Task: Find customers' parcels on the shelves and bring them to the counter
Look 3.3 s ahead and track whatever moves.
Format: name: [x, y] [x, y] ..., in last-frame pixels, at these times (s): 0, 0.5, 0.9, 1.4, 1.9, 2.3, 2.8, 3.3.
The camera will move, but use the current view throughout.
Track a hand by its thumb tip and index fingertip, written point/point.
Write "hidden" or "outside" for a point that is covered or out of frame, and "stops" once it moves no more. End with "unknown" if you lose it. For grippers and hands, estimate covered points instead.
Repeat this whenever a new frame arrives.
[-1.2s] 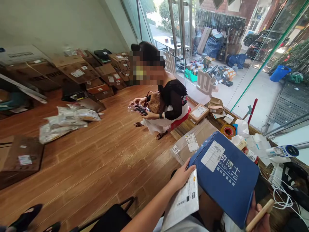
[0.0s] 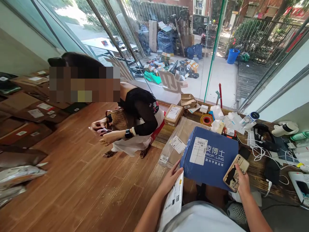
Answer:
white padded envelope labeled 6019: [174, 200] [162, 180] [187, 156] [192, 157] [187, 146] [182, 142] [183, 139] [181, 136]
smartphone in a tan case: [236, 173] [230, 165] [222, 171] [210, 180] [197, 173] [192, 169] [194, 169] [219, 171]
left hand: [184, 167]/[183, 162] [156, 158]/[148, 169] [172, 157]/[171, 149] [180, 156]/[180, 150] [177, 149]/[181, 142] [173, 145]/[177, 140] [171, 141]/[173, 138] [175, 134]/[171, 129]
right hand: [235, 164]/[235, 164] [231, 160]/[229, 157] unknown

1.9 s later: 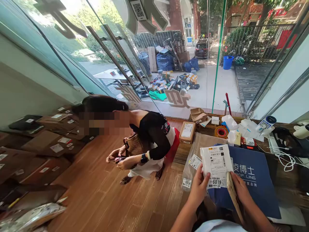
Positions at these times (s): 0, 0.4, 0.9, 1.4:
white padded envelope labeled 6019: [216, 166] [211, 162] [210, 159] [201, 153]
smartphone in a tan case: [234, 197] [228, 193] [231, 193] [259, 192]
left hand: [210, 173]/[208, 162] [205, 169]/[204, 161] [199, 164]/[198, 158] [195, 151]/[189, 146]
right hand: [231, 171]/[223, 173] [224, 171]/[218, 176] [227, 169]/[222, 174] [257, 179]/[243, 176]

